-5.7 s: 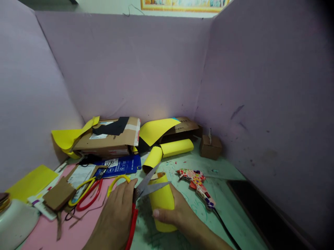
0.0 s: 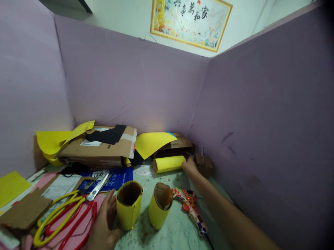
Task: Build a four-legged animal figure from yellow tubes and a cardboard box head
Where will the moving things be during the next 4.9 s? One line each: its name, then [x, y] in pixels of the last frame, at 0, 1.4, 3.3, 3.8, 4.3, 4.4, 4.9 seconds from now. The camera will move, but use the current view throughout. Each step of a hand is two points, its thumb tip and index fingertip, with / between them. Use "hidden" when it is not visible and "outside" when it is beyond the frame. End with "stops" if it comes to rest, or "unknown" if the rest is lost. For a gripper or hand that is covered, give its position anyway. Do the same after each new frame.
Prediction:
long yellow cardboard tube: hidden [141, 172] hidden hidden [124, 176] stops
small cardboard box head with ears: [204, 165] [204, 165] [204, 165] [199, 164] [200, 160] [199, 161] [186, 178]
left hand: [126, 219]/[114, 191] [113, 177]/[115, 175] unknown

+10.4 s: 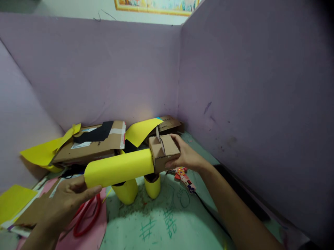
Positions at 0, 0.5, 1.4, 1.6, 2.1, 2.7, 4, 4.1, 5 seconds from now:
long yellow cardboard tube: [120, 168] [119, 168] [119, 168] [119, 168] [119, 167] [119, 167] [121, 168] [121, 168] [127, 168]
small cardboard box head with ears: [164, 152] [164, 152] [164, 152] [163, 152] [163, 152] [167, 147] [158, 139] stops
left hand: [105, 186]/[102, 184] [105, 185]/[101, 183] [105, 186]/[102, 181] [105, 184]/[96, 187] [105, 179]/[100, 177] [104, 179]/[101, 175] [105, 177]/[104, 175] [105, 178]/[104, 176] [110, 177]/[109, 175]
right hand: [164, 168]/[164, 138] [164, 168]/[164, 138] [164, 167]/[165, 138] [164, 167]/[166, 138] [164, 168]/[165, 137] [167, 161]/[169, 133] [155, 149]/[160, 122] [155, 151]/[161, 122] [156, 152]/[163, 121]

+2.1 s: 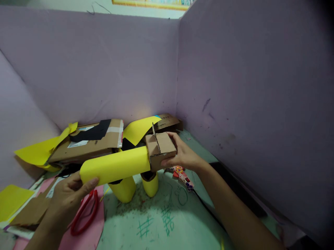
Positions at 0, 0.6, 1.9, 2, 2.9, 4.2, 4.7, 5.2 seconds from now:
short yellow cardboard tube: [123, 190] [123, 190] [123, 190] [123, 190] [123, 190] hidden [113, 193] [105, 199]
long yellow cardboard tube: [115, 166] [115, 165] [117, 167] [118, 167] [124, 167] [141, 161] [141, 161] [124, 168]
small cardboard box head with ears: [160, 150] [164, 145] [155, 137] [155, 137] [156, 137] hidden hidden [156, 140]
left hand: [101, 178]/[97, 176] [100, 178]/[97, 174] [101, 176]/[100, 174] [101, 177]/[100, 175] [106, 176]/[105, 174] unknown
right hand: [160, 166]/[162, 135] [164, 160]/[167, 131] [151, 147]/[157, 120] [151, 149]/[158, 120] [152, 150]/[159, 118] unknown

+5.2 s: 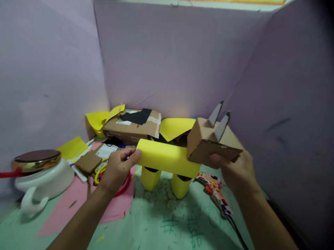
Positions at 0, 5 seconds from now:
long yellow cardboard tube: [168, 158] [153, 154]
small cardboard box head with ears: [211, 144] [217, 152]
left hand: [143, 149]/[143, 154] [139, 154]/[134, 151]
right hand: [208, 151]/[218, 127] [218, 169]/[218, 136]

